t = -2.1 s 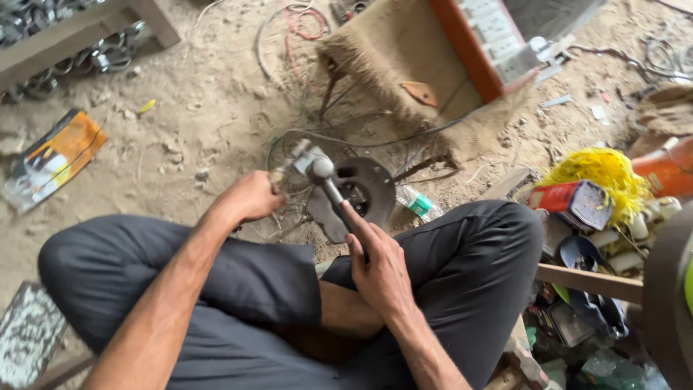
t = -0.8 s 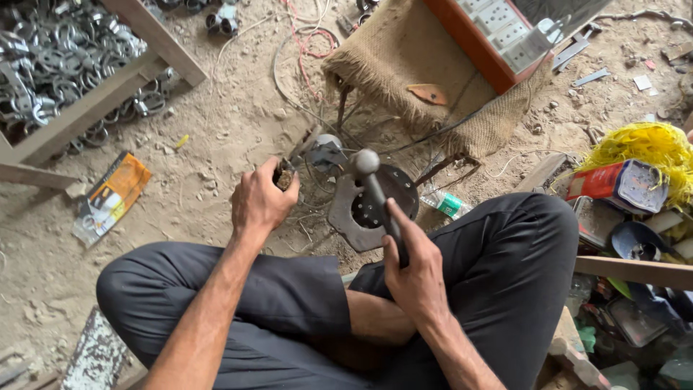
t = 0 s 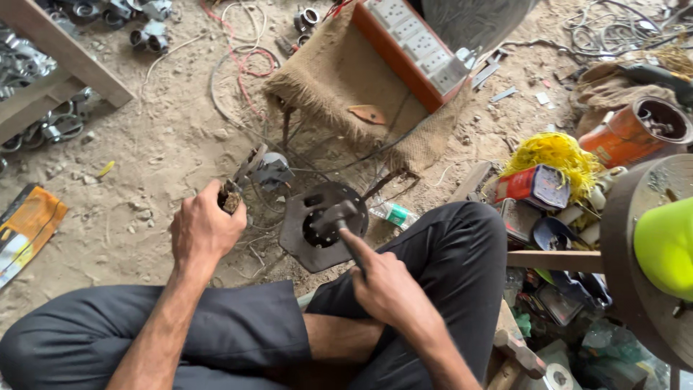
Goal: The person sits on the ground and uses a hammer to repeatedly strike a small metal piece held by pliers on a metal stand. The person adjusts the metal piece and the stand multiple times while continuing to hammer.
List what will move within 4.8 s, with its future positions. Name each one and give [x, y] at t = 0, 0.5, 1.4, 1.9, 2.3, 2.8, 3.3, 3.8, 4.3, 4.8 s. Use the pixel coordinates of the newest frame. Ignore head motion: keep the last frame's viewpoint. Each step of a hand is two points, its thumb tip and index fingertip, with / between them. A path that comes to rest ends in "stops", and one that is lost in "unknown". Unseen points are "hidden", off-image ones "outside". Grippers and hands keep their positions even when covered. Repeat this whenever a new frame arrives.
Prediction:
metal hammer: [346, 236] [339, 268] [338, 276] stops
pliers with wrapped handles: [232, 191] [229, 191] [229, 191] [227, 190] [227, 193] [230, 194] [232, 195] [231, 197] [235, 198] [262, 200]
small square metal piece with bolts and cord: [272, 170] [268, 168] [263, 172] [260, 173] [260, 176] [264, 178] [264, 183] [264, 182] [270, 182] [299, 188]
small brown leather piece: [367, 114] [367, 114] [367, 114] [367, 114] [367, 114] [368, 114] [367, 102] [306, 211] [299, 217] [298, 218]
left hand: [241, 202]/[228, 201] [234, 200]/[221, 201] [233, 203]/[219, 205] [229, 206]/[218, 204] [228, 209]/[217, 206] [227, 210]/[218, 207] [231, 213]/[219, 208] [232, 211]/[219, 207] [236, 213]/[222, 205] [253, 211]/[244, 208]
right hand: [355, 273]/[348, 225] [336, 256]/[339, 257] [371, 134]/[377, 116] [377, 135]/[388, 111] [390, 133]/[398, 117] [395, 129]/[397, 113] [393, 131]/[388, 110] [334, 193]/[325, 188] [321, 200]/[314, 191] [341, 163]/[340, 156]

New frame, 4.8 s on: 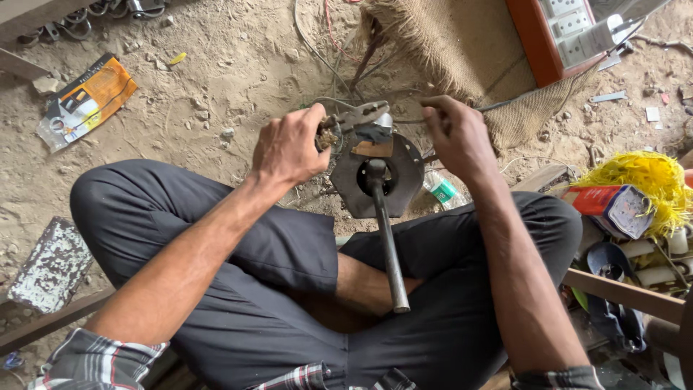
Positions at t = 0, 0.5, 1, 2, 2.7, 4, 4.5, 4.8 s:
metal hammer: [384, 224] [386, 225] [388, 227] [418, 244] [421, 186] [391, 226] stops
pliers with wrapped handles: [334, 127] [348, 140] [349, 138] [349, 144] [353, 146] [294, 97] [296, 101] [302, 101]
small square metal piece with bolts and cord: [374, 127] [384, 140] [386, 135] [383, 144] [384, 145] [328, 59] [331, 65] [340, 63]
left hand: [322, 135]/[314, 129] [341, 152]/[328, 132] [340, 148]/[329, 130] [329, 141]/[330, 137] [326, 145]/[332, 138] [301, 120]/[296, 130] [303, 118]/[299, 129] [325, 118]/[307, 124]
right hand: [427, 113]/[426, 106] [371, 242]/[396, 217] [377, 250]/[394, 211] [406, 287]/[419, 243] [409, 239]/[428, 195] [413, 204]/[423, 197] [390, 144]/[393, 138] [396, 133]/[399, 128]

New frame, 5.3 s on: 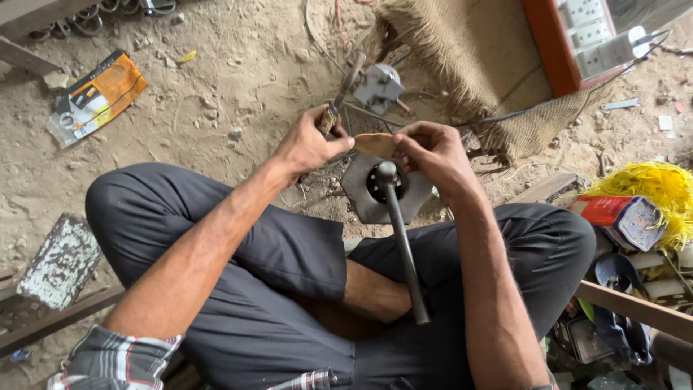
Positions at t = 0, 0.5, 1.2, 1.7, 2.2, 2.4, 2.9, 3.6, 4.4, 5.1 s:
metal hammer: [400, 230] [400, 230] [406, 225] [418, 175] [388, 184] [393, 183] [396, 183] [358, 187] [401, 182] [382, 175]
pliers with wrapped handles: [331, 114] [331, 124] [334, 150] [333, 148] [332, 149] [329, 146] [329, 148] [329, 149] [332, 147] [331, 153]
small square metal piece with bolts and cord: [378, 88] [368, 121] [371, 160] [368, 159] [365, 157] [363, 157] [363, 158] [368, 155] [368, 157] [364, 164]
small brown leather piece: [375, 144] [477, 44] stops
left hand: [351, 142]/[335, 137] [333, 144]/[319, 153] [327, 166]/[321, 165] [321, 167]/[311, 167] [319, 169]/[316, 168] [309, 166]/[307, 169] [311, 166]/[306, 167] [315, 170]/[305, 173] [316, 170]/[309, 169] [321, 172]/[312, 169]
right hand: [403, 135]/[400, 137] [470, 106]/[476, 84] [396, 231]/[396, 188] [407, 211]/[419, 166] [382, 220]/[386, 172] [388, 210]/[397, 168] [388, 211]/[397, 168] [369, 221]/[360, 178] [395, 212]/[395, 169] [383, 208]/[380, 164]

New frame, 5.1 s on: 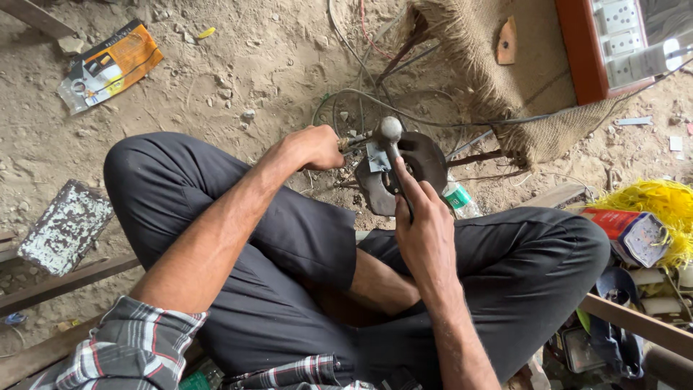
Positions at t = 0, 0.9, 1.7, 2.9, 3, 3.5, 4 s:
metal hammer: [398, 168] [402, 180] [405, 178] [436, 164] [438, 165] [443, 154] [450, 167]
pliers with wrapped handles: [346, 143] [345, 133] [342, 133] [332, 100] [332, 100] [333, 99] [339, 96]
small square metal piece with bolts and cord: [378, 156] [376, 139] [373, 142] [374, 95] [372, 94] [374, 95] [380, 89]
left hand: [335, 161]/[325, 158] [338, 153]/[324, 149] [338, 151]/[324, 149] [325, 117]/[317, 109] [326, 115]/[320, 112] [325, 118]/[319, 117] [332, 112]/[325, 115]
right hand: [400, 199]/[402, 154] [403, 206]/[403, 165] [399, 202]/[408, 162] [436, 185]/[436, 148] [434, 184]/[438, 148] [454, 182]/[459, 145] [468, 192]/[454, 150]

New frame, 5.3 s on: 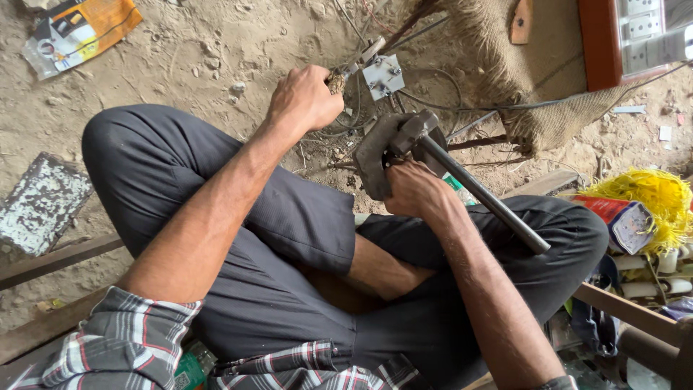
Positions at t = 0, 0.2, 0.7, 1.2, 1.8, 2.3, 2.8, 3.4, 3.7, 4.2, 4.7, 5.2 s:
metal hammer: [460, 173] [460, 173] [460, 173] [460, 173] [455, 172] [476, 137] [447, 133] [445, 159] [443, 158] [442, 166] [446, 165] [455, 160]
pliers with wrapped handles: [340, 77] [342, 82] [342, 82] [343, 79] [340, 93] [336, 114] [334, 115] [317, 101] [322, 105] [328, 112] [339, 115] [343, 98]
small square metal piece with bolts and cord: [383, 76] [385, 81] [384, 81] [386, 75] [384, 98] [374, 127] [371, 130] [359, 104] [370, 92] [375, 82] [380, 82] [387, 64]
left hand: [329, 97]/[322, 90] [328, 101]/[321, 93] [332, 98]/[326, 86] [329, 98]/[323, 92] [328, 110]/[323, 111] [318, 127]/[309, 139] [322, 128]/[311, 131] [324, 114]/[310, 112] [335, 115]/[332, 127] [346, 117]/[339, 129] [357, 117]/[350, 129] [360, 102]/[355, 115]
right hand: [393, 197]/[393, 185] [395, 198]/[395, 184] [393, 208]/[384, 175] [419, 209]/[411, 183] [438, 170]/[456, 150] [465, 139]/[475, 124] [445, 144]/[449, 127] [435, 156]/[442, 152] [424, 167]/[450, 122] [408, 174]/[450, 141] [418, 167]/[451, 154] [420, 162]/[461, 154]

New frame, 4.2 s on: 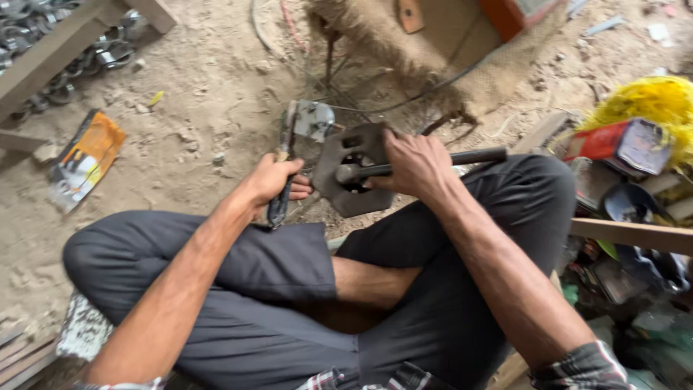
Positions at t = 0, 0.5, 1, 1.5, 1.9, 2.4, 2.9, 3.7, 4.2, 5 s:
metal hammer: [403, 166] [408, 162] [414, 155] [412, 159] [411, 162] [423, 150] [426, 152] [455, 102] stops
pliers with wrapped handles: [284, 160] [289, 161] [288, 145] [270, 141] [276, 146] [291, 151] [267, 137] [260, 137] [255, 138] [259, 143]
small square metal piece with bolts and cord: [313, 119] [312, 119] [312, 102] [283, 93] [295, 104] [312, 112] [288, 94] [286, 94] [283, 94] [285, 102]
dark hexagonal metal stand: [354, 171] [360, 168] [361, 161] [360, 163] [356, 166] [365, 167] stops
left hand: [299, 159]/[302, 170] [302, 158]/[307, 167] [301, 143]/[306, 154] [282, 137]/[295, 151] [290, 143]/[299, 151] [306, 152]/[307, 160] [282, 139]/[284, 154] [277, 138]/[275, 149] [271, 138]/[269, 151] [274, 145]/[272, 161]
right hand: [371, 187]/[397, 142] [378, 177]/[404, 153] [377, 172]/[413, 149] [379, 168]/[404, 143] [378, 167]/[405, 144] [391, 167]/[400, 125] [390, 164]/[392, 123] [370, 159]/[366, 157] [379, 189]/[370, 189] [373, 197]/[366, 195]

